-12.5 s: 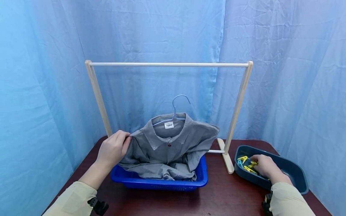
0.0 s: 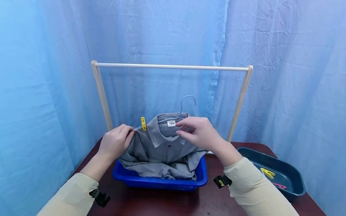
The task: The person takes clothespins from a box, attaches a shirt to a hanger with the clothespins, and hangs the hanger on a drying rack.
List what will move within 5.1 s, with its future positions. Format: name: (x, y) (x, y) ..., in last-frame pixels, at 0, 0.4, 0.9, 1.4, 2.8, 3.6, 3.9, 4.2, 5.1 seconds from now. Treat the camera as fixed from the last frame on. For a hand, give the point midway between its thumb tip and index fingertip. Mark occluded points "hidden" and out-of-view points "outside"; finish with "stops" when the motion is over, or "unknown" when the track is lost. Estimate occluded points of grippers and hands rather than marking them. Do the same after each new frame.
right hand: (179, 130) (195, 132) (210, 132) (222, 129) (242, 135) (245, 148) (246, 154) (247, 160) (249, 168)

